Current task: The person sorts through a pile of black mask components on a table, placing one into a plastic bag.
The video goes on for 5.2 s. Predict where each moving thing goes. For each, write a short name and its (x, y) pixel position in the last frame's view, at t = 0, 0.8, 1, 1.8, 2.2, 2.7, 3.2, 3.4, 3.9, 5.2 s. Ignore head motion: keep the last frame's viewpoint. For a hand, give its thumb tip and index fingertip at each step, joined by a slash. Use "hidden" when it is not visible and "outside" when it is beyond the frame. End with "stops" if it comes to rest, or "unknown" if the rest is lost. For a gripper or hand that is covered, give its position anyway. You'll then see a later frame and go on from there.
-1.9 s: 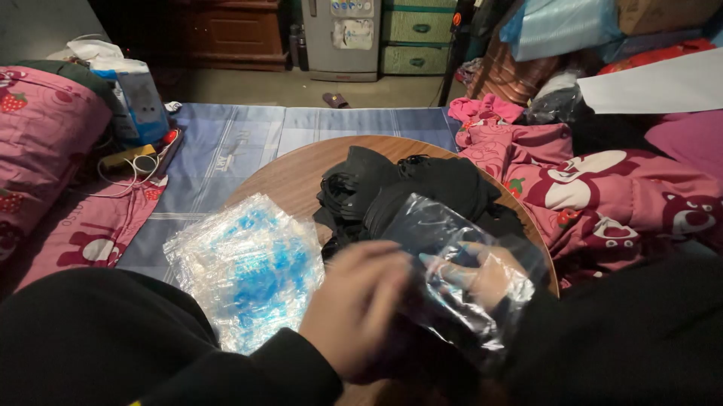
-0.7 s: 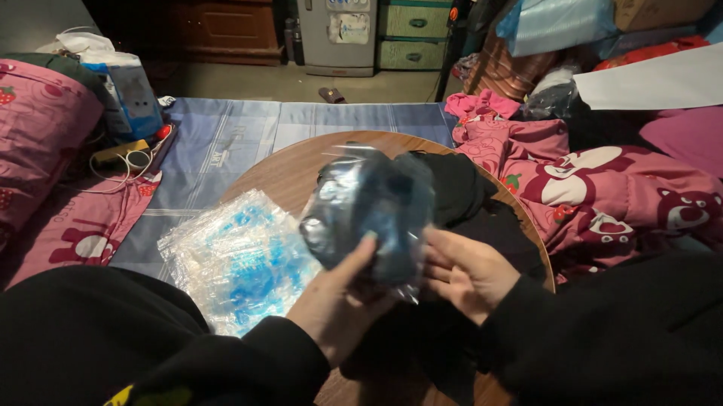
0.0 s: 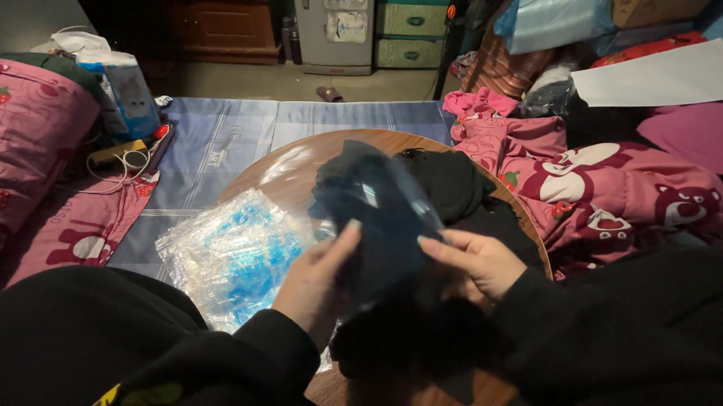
black mask stack: hidden (441, 281) (441, 281) (441, 281) (441, 281) (441, 281) (441, 281) (441, 281) (441, 285) (398, 261)
left hand: (353, 230)/(376, 245) (312, 250)/(328, 248) (311, 256)/(328, 252) (314, 264)/(332, 260) (312, 265)/(331, 260) (313, 266)/(331, 261) (308, 265)/(328, 260) (306, 264)/(328, 260) (311, 270)/(330, 263) (385, 265)/(381, 300)
right hand: (433, 248)/(419, 244) (719, 201)/(693, 175) unknown

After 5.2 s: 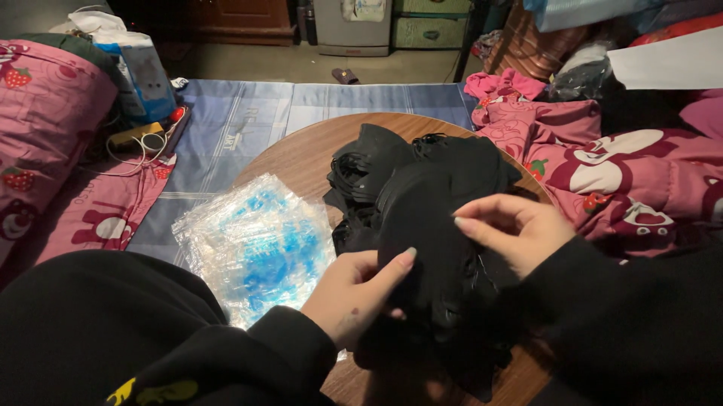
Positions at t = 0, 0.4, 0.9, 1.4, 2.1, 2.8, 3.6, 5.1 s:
black mask stack: (420, 254) (420, 272) (368, 242) (375, 246) (375, 248) (394, 266) (410, 268) (400, 265)
black mask: hidden hidden (499, 233) (502, 233) (496, 235) (436, 251) (424, 266) hidden
left hand: (405, 258)/(401, 293) (403, 260)/(422, 294) (346, 228)/(373, 239) (356, 230)/(380, 246) (356, 233)/(377, 251) (378, 230)/(417, 265) (412, 253)/(430, 291) (382, 234)/(400, 283)
right hand: (468, 229)/(462, 221) (449, 247)/(443, 238) (495, 265)/(521, 228) (502, 248)/(526, 250) (491, 263)/(505, 228) (456, 223)/(447, 202) (427, 235)/(423, 212) (451, 264)/(439, 221)

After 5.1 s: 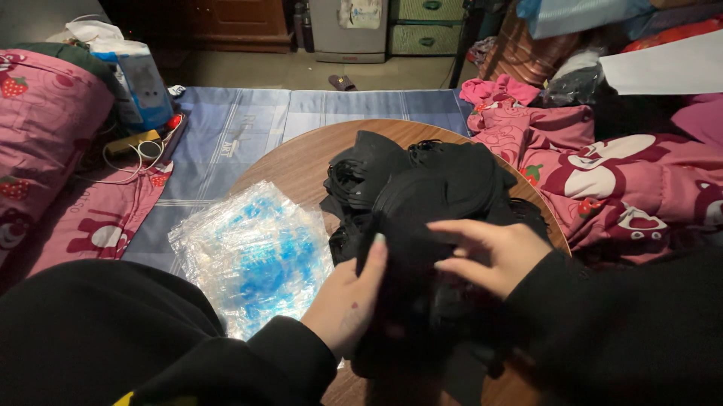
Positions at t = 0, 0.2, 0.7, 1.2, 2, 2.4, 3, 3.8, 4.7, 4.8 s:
black mask stack: (398, 271) (391, 265) (394, 266) (394, 270) (395, 277) (418, 307) (405, 279) (413, 283) (414, 305) (415, 306)
black mask: hidden hidden (495, 242) (497, 243) (423, 271) (444, 297) (430, 264) (422, 283) hidden hidden
left hand: (380, 239)/(398, 288) (368, 230)/(396, 268) (371, 231)/(398, 277) (372, 232)/(398, 275) (396, 258)/(415, 276) (417, 290)/(418, 322) (391, 241)/(424, 270) (412, 255)/(432, 293) (413, 283)/(415, 309) (412, 282)/(415, 314)
right hand: (449, 268)/(436, 226) (482, 247)/(476, 217) (502, 272)/(508, 244) (505, 259)/(513, 247) (425, 263)/(415, 241) (445, 286)/(451, 256) (445, 233)/(448, 223) (425, 251)/(419, 230) (412, 279)/(394, 250) (416, 276)/(397, 240)

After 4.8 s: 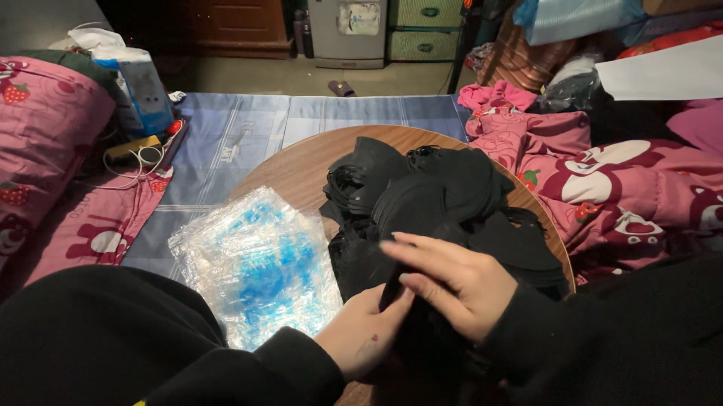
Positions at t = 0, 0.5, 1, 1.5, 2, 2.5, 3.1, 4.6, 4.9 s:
black mask stack: (412, 312) (393, 267) (394, 274) (394, 275) (393, 276) (381, 268) (392, 284) (415, 291) (416, 292)
black mask: hidden hidden (491, 247) (492, 249) (492, 247) (480, 230) (417, 284) (429, 285) (425, 292)
left hand: (409, 288)/(413, 320) (362, 239)/(385, 269) (374, 245)/(395, 280) (375, 246)/(393, 290) (373, 246)/(395, 287) (361, 238)/(382, 269) (386, 248)/(413, 283) (403, 253)/(435, 290) (412, 266)/(435, 297)
right hand: (414, 283)/(394, 246) (455, 259)/(455, 237) (485, 281)/(498, 236) (493, 271)/(500, 251) (492, 269)/(501, 248) (506, 210)/(509, 211) (412, 272)/(407, 235) (431, 250)/(435, 233) (420, 257)/(420, 236)

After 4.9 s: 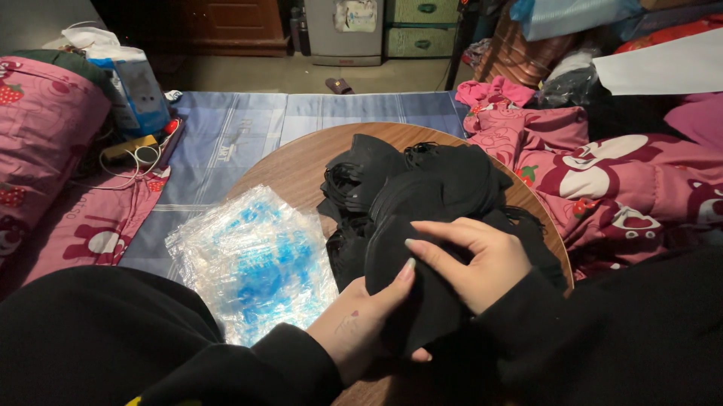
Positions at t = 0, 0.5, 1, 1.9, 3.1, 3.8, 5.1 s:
black mask stack: (415, 288) (417, 289) (415, 291) (388, 263) (394, 277) (394, 276) (399, 288)
black mask: hidden hidden hidden hidden hidden (492, 245) (437, 237)
left hand: (410, 262)/(434, 293) (412, 261)/(432, 298) (405, 265)/(419, 303) (358, 231)/(385, 267) (373, 246)/(394, 275) (377, 244)/(400, 285) (382, 236)/(421, 266)
right hand: (418, 253)/(417, 232) (420, 250)/(415, 232) (414, 251)/(412, 209) (447, 251)/(448, 237) (463, 235)/(469, 242) (488, 272)/(505, 230) (466, 203)/(467, 199)

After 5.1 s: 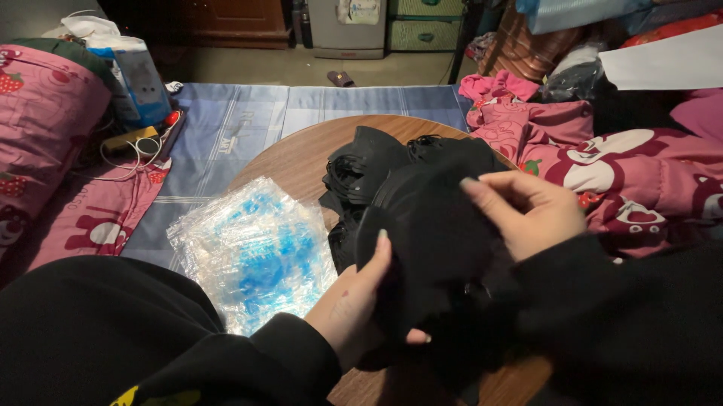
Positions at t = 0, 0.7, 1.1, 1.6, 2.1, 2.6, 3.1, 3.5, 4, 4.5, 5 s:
black mask stack: (401, 282) (416, 283) (416, 285) (410, 296) (412, 297) (413, 298) (387, 255) (396, 262) (392, 261) (391, 261) (397, 271)
black mask: (441, 231) (425, 277) (425, 283) hidden hidden hidden hidden hidden hidden hidden hidden
black mask: hidden hidden hidden hidden hidden hidden hidden hidden (492, 237) (494, 238) (428, 267)
left hand: (385, 229)/(424, 260) (415, 253)/(435, 280) (416, 255)/(431, 289) (405, 279)/(407, 286) (399, 284)/(399, 286) (399, 281)/(400, 280) (365, 219)/(388, 272) (378, 229)/(402, 269) (369, 226)/(394, 269) (368, 224)/(395, 273) (393, 239)/(415, 273)
right hand: (470, 197)/(471, 193) (425, 241)/(416, 221) (422, 244)/(414, 225) (403, 276)/(385, 234) (406, 278)/(384, 243) (406, 277)/(383, 244) (462, 249)/(443, 212) (467, 268)/(479, 219) (496, 270)/(503, 232) (506, 243)/(515, 242) (431, 242)/(434, 237)

